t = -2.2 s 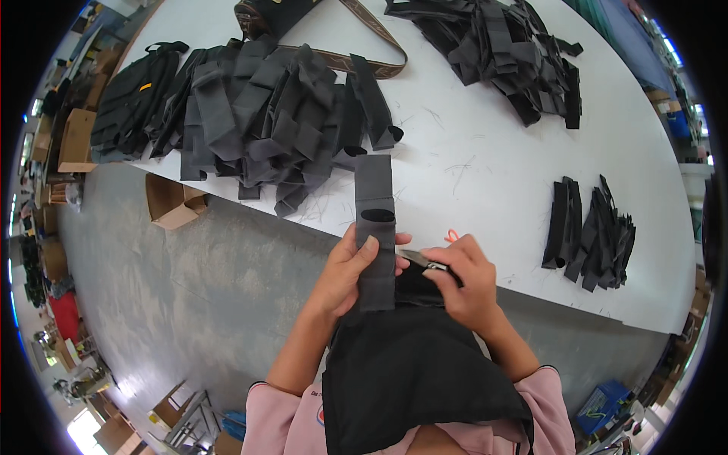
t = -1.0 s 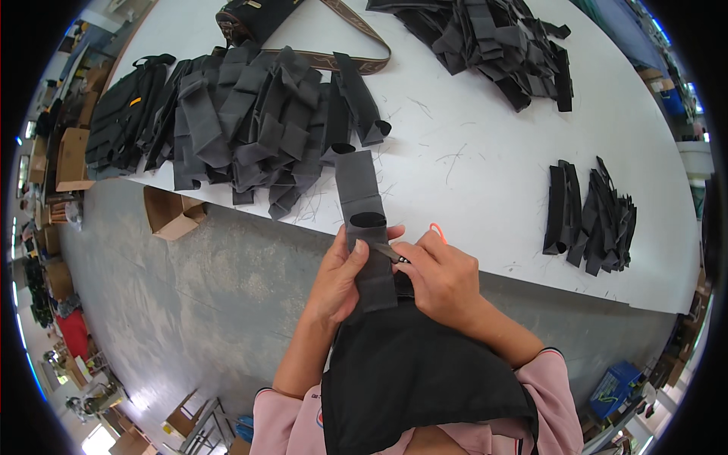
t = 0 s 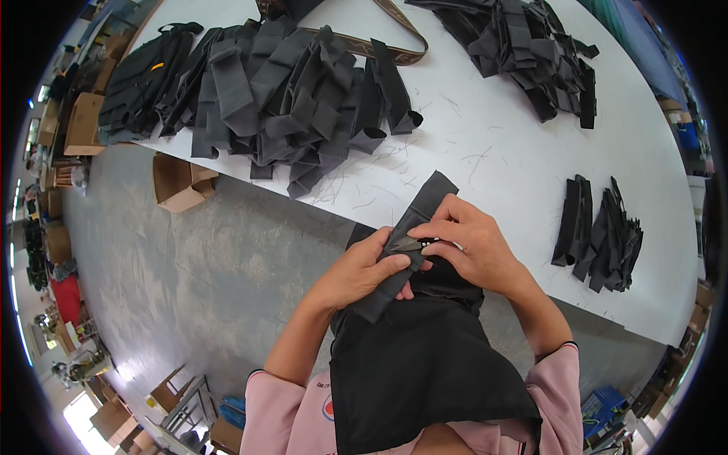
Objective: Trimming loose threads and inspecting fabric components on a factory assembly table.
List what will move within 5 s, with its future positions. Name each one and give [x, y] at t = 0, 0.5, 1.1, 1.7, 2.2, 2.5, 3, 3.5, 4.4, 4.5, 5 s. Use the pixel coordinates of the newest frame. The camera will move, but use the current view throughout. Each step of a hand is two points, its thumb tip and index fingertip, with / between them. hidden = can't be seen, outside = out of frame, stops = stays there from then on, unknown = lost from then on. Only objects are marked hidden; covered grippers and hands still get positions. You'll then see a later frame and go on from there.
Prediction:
dark gray fabric strip: [403, 243] [400, 225] [373, 187] [374, 190] [370, 189] [371, 188] [370, 189] [375, 191] [367, 193] [368, 199] [374, 203]
black thread snips with orange loop: [420, 245] [424, 231] [423, 264] [428, 264] [427, 267] [425, 270] [410, 266] [412, 272] [399, 298] [428, 276] [426, 255]
left hand: [410, 255]/[414, 242] [399, 230]/[404, 222] [370, 176]/[379, 175] [367, 176]/[378, 177] [363, 175]/[373, 178] [363, 173]/[374, 175] [360, 172]/[378, 174] [361, 174]/[380, 175] [363, 176]/[372, 174] [363, 178]/[372, 176] [369, 183]/[378, 183]
right hand: [432, 250]/[419, 234] [432, 235]/[426, 218] [429, 271]/[423, 254] [434, 271]/[429, 255] [432, 273]/[429, 258] [431, 273]/[427, 259] [416, 272]/[415, 258] [420, 277]/[416, 266] [406, 293]/[399, 277] [419, 282]/[421, 259] [423, 261]/[424, 243]

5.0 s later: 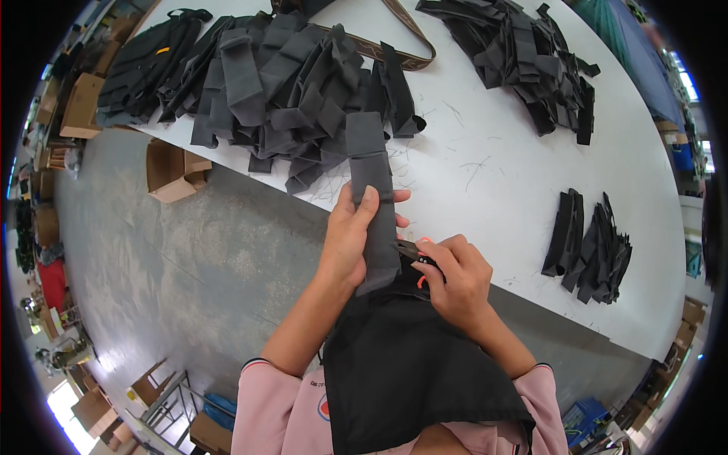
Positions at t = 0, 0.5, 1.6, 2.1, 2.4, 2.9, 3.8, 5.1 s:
dark gray fabric strip: [375, 202] [377, 202] [383, 206] [404, 238] [404, 240] [386, 258] [389, 261] [391, 268]
black thread snips with orange loop: [424, 257] [427, 261] [424, 256] [455, 198] [440, 195] [446, 246] [439, 260] [427, 257]
left hand: [373, 182]/[380, 183] [376, 185]/[384, 184] [375, 191]/[393, 194] [401, 257]/[385, 225] [407, 263]/[396, 240] [404, 270]/[392, 234] [412, 286]/[398, 236] [413, 296]/[407, 244]
right hand: [420, 263]/[423, 245] [427, 266]/[428, 250] [411, 262]/[417, 241] [427, 196]/[430, 196] [421, 190]/[421, 197] [433, 250]/[441, 230] [433, 263]/[441, 250] [430, 264]/[427, 247]

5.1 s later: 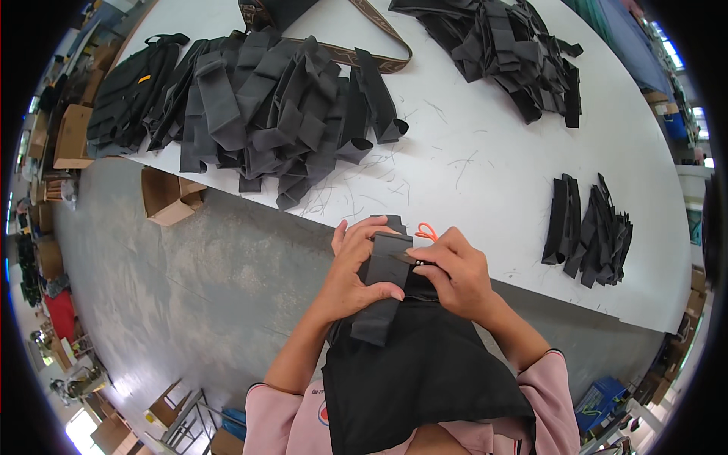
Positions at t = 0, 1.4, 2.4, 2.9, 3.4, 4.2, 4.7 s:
dark gray fabric strip: [384, 275] [390, 242] [390, 246] [394, 245] [392, 246] [392, 248] [388, 236]
black thread snips with orange loop: [419, 262] [428, 263] [422, 254] [420, 256] [427, 254] [417, 256] [454, 274]
left hand: [408, 301]/[398, 250] [355, 223]/[355, 216] [384, 246]/[384, 242] [388, 246]/[387, 244] [389, 248]/[386, 246] [394, 253]/[392, 248] [383, 237]/[382, 240]
right hand: [422, 268]/[417, 253] [416, 264]/[408, 253] [421, 259]/[423, 239] [424, 260]/[424, 245] [428, 260]/[428, 242] [418, 261]/[416, 242] [431, 264]/[433, 238]

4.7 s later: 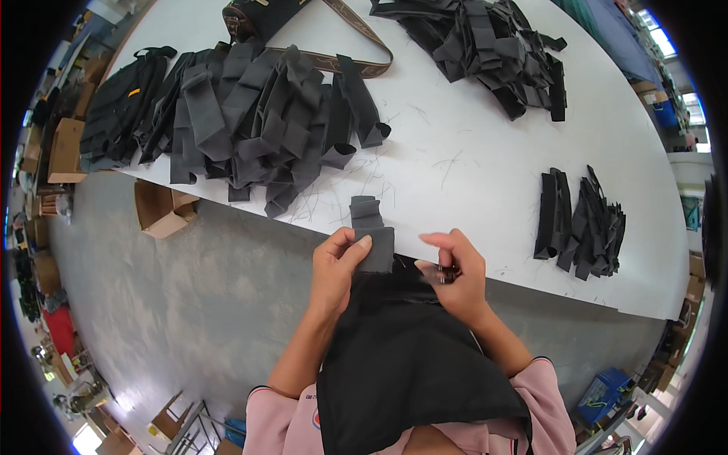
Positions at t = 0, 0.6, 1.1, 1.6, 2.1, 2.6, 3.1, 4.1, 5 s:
dark gray fabric strip: [373, 239] [373, 244] [375, 247] [376, 251] [379, 258] [381, 262] [382, 262] [370, 251] [369, 248]
black thread snips with orange loop: [441, 273] [399, 216] [422, 267] [420, 273] [413, 277] [406, 279] [406, 281] [403, 277] [434, 259]
left hand: [369, 240]/[368, 243] [363, 229]/[374, 243] [362, 226]/[369, 248] [365, 228]/[366, 256] [370, 234]/[367, 264] [374, 238]/[370, 267] [374, 239]/[368, 268] [356, 230]/[368, 244] [343, 232]/[360, 234]
right hand: [418, 264]/[417, 238] [384, 224]/[387, 219] [413, 273]/[418, 254] [416, 276]/[417, 259] [414, 282]/[419, 270] [407, 284]/[413, 273] [404, 287]/[411, 276] [396, 275]/[399, 267] [416, 257]/[423, 251]

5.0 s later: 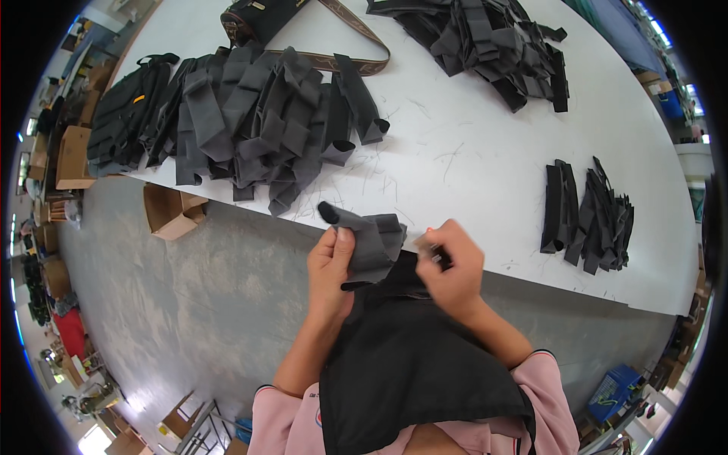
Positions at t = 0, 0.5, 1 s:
dark gray fabric strip: [369, 241] [364, 234] [380, 230]
black thread snips with orange loop: [435, 251] [418, 270] [368, 300]
left hand: [343, 226]/[360, 228] [330, 231]/[353, 227] [329, 245]/[340, 230]
right hand: [416, 250]/[422, 244] [394, 268]/[387, 253] [377, 290]/[365, 283]

